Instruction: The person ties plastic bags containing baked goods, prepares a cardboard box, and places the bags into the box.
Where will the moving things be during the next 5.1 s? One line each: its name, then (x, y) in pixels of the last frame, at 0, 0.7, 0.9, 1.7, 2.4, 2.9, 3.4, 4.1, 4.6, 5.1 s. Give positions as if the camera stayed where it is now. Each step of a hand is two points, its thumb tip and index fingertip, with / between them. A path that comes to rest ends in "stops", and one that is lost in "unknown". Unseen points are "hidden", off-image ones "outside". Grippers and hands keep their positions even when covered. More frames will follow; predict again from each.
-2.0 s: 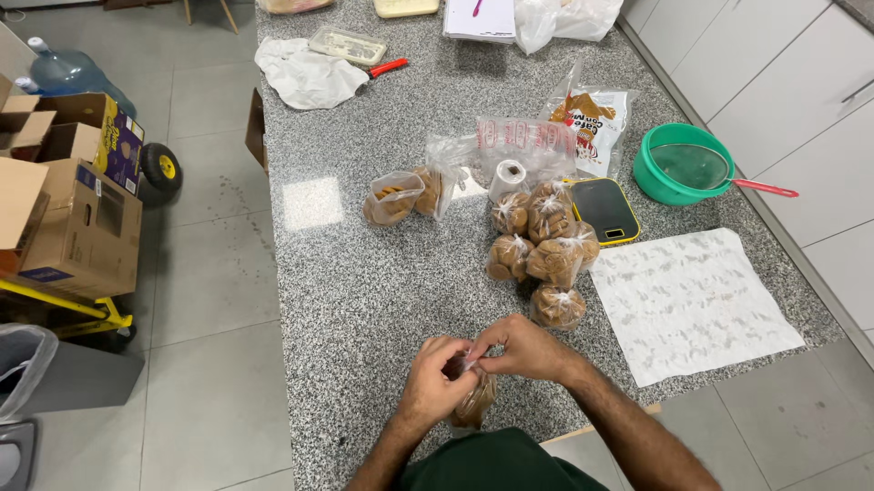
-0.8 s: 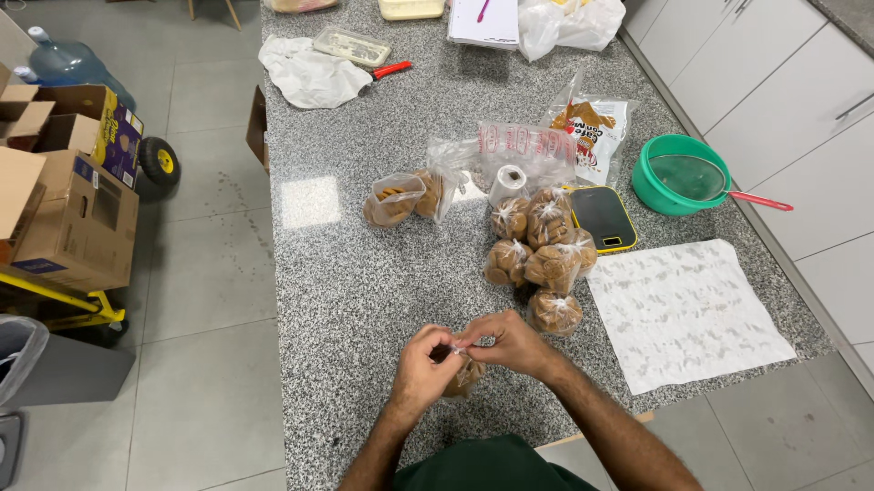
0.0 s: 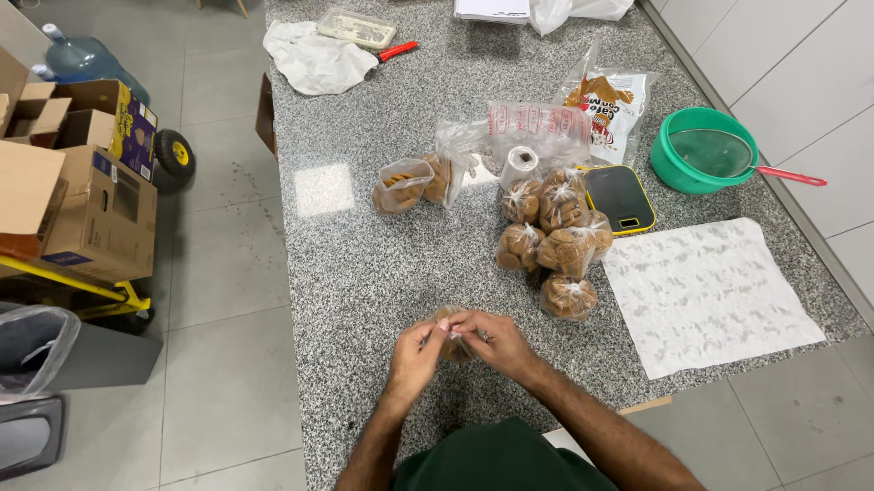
clear plastic bag of cookies: (452, 337) (445, 333) (449, 345) (449, 347) (468, 375) (463, 369) (463, 369) (446, 345) (464, 356) (466, 359)
left hand: (448, 336)/(455, 344) (449, 333)/(450, 328) (445, 326)/(447, 322) (435, 338)/(437, 340) (463, 366)/(466, 362) (464, 354)/(464, 354) (463, 357)/(461, 357) (456, 367)/(451, 375) (457, 353)/(455, 330) (458, 348)/(459, 352)
right hand: (460, 341)/(459, 339) (453, 341)/(453, 337) (454, 339)/(454, 335) (465, 365)/(463, 363) (461, 362)/(459, 362) (460, 364)/(460, 368) (459, 356)/(457, 369) (453, 362)/(452, 358) (466, 344)/(462, 342) (460, 351)/(459, 343)

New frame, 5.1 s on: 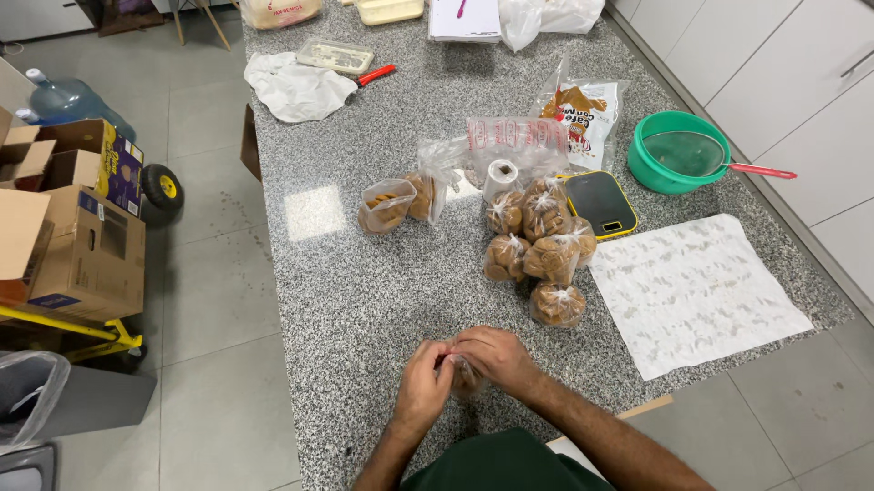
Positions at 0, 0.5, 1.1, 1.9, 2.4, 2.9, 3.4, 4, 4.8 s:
clear plastic bag of cookies: (463, 372) (454, 360) (528, 280) (538, 233) (548, 234) stops
clear plastic bag of cookies: (385, 206) (385, 206) (385, 206) (385, 206) (385, 206) (395, 227) (481, 424) outside outside
left hand: (453, 362)/(455, 366) (444, 371)/(439, 372) (533, 299)/(509, 273) (460, 344)/(458, 331) (401, 240)/(380, 239) (396, 230)/(394, 236) (465, 386)/(459, 396) outside outside
right hand: (456, 364)/(454, 356) (472, 367)/(471, 361) (510, 314)/(541, 273) (519, 264)/(551, 221) (447, 307)/(447, 296) (463, 336)/(461, 330) (477, 411)/(471, 391) outside outside

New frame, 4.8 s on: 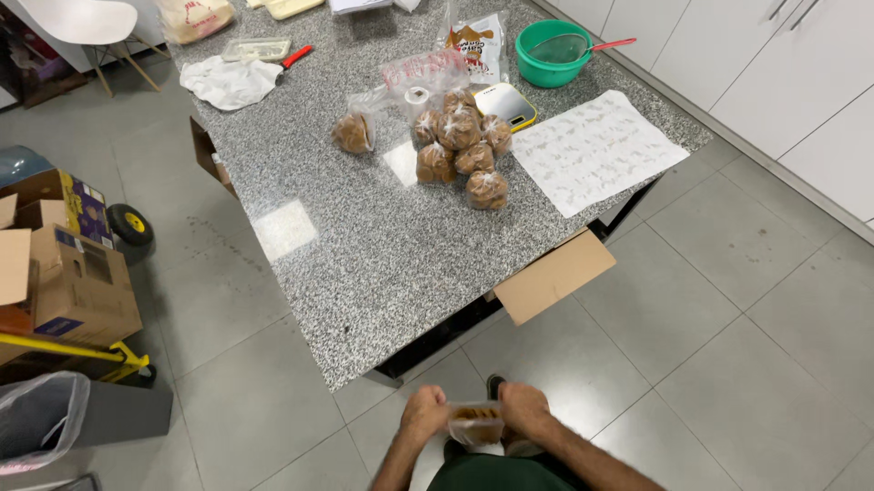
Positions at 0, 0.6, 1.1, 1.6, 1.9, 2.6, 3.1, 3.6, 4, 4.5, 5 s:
clear plastic bag of cookies: (475, 426) (469, 331) (442, 320) (419, 256) (416, 238) (403, 233) (424, 239) (421, 234) (427, 233) (427, 231) (423, 242)
left hand: (445, 419)/(444, 416) (429, 336)/(417, 351) (407, 297)/(410, 291) (394, 249)/(395, 240) (393, 232)/(395, 226) (379, 223)/(382, 216) (398, 226)/(407, 224) (410, 231)/(413, 224) (425, 224)/(425, 220) (428, 216)/(423, 215) (420, 227)/(412, 218)
right hand: (511, 411)/(503, 410) (514, 331)/(505, 305) (470, 285)/(459, 281) (443, 245)/(438, 250) (433, 240)/(429, 243) (423, 233)/(421, 236) (420, 208)/(419, 213) (411, 216)/(410, 223) (425, 218)/(403, 195) (426, 230)/(411, 217) (415, 235)/(414, 238)

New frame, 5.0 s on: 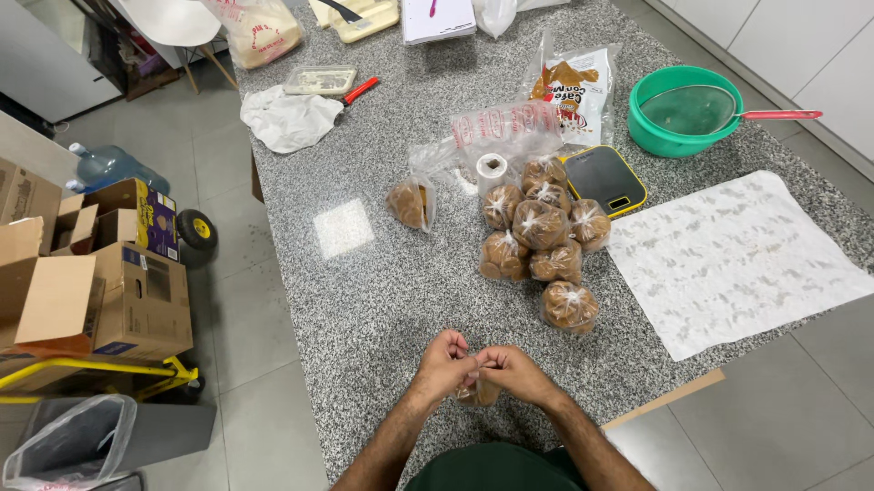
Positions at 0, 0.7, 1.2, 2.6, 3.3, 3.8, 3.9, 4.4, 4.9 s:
clear plastic bag of cookies: (479, 386) (472, 366) (506, 366) (485, 372) (476, 385) (469, 364) (470, 363) (480, 374) (477, 380)
left hand: (477, 369)/(468, 357) (470, 369)/(455, 374) (503, 374)/(492, 326) (484, 364)/(484, 360) (467, 359)/(472, 362) (453, 360)/(455, 359) (454, 359)/(456, 358) (479, 373)/(482, 373) (471, 366)/(473, 368)
right hand: (470, 380)/(468, 383) (474, 360)/(474, 354) (497, 370)/(491, 367) (487, 358)/(481, 346) (474, 367)/(470, 361) (491, 386)/(490, 378) (493, 382)/(495, 378) (491, 370)/(490, 376) (499, 356)/(500, 372)

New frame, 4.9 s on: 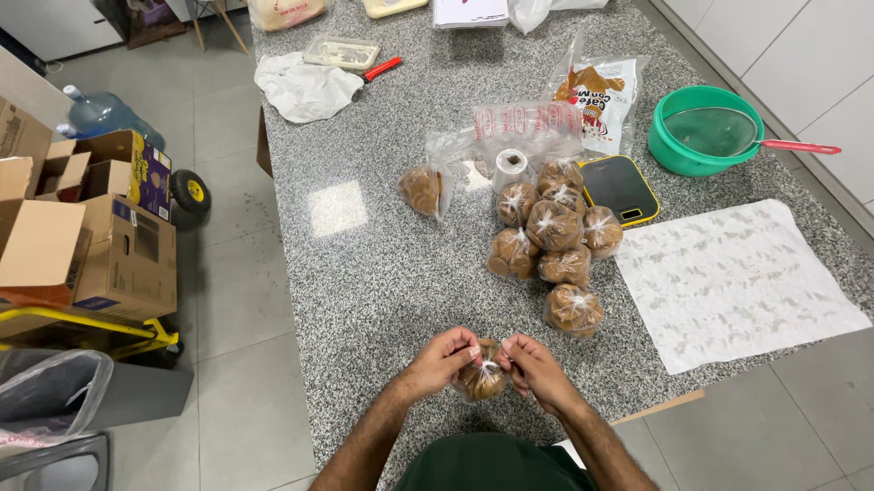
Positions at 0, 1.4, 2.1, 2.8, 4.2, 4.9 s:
clear plastic bag of cookies: (482, 372) (487, 373) (485, 367) (492, 366) (484, 360) (472, 346)
left hand: (477, 357)/(480, 359) (490, 384)/(487, 349) (481, 369)/(471, 373) (502, 379)/(506, 344) (481, 351)/(473, 343) (457, 343)/(443, 334)
right hand: (506, 350)/(505, 366) (485, 369)/(484, 378) (487, 372)/(487, 376) (497, 381)/(494, 380) (486, 348)/(487, 349) (489, 367)/(506, 331)

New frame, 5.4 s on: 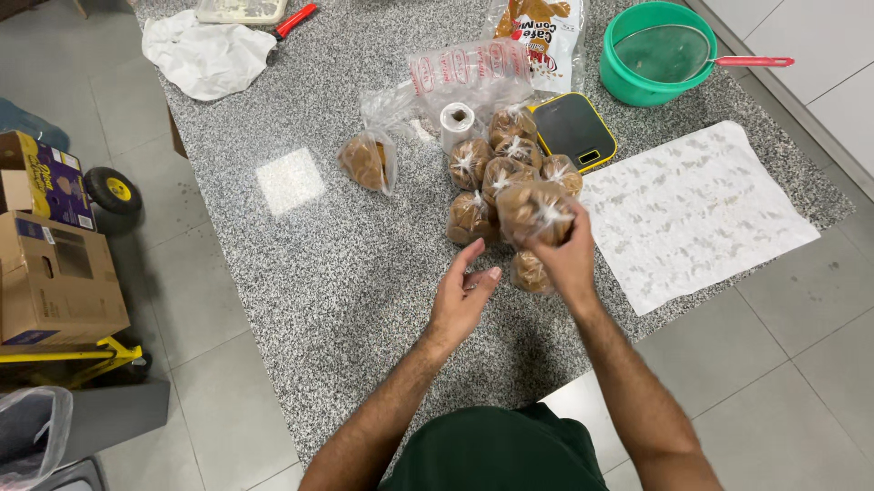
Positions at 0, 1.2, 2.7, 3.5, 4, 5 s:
clear plastic bag of cookies: (534, 214) (505, 127) stops
clear plastic bag of cookies: (367, 162) (365, 162) (472, 342) (471, 338) (487, 218) (483, 357)
left hand: (497, 281)/(481, 249) (387, 185)/(388, 196) (461, 338)/(447, 324) (452, 363)/(441, 385) (446, 314)/(456, 332) (457, 349)/(460, 346)
right hand: (513, 250)/(565, 207) (464, 304)/(463, 298) (487, 344)/(499, 332) (515, 336)/(503, 318) (549, 279)/(542, 233) (507, 359)/(507, 363)

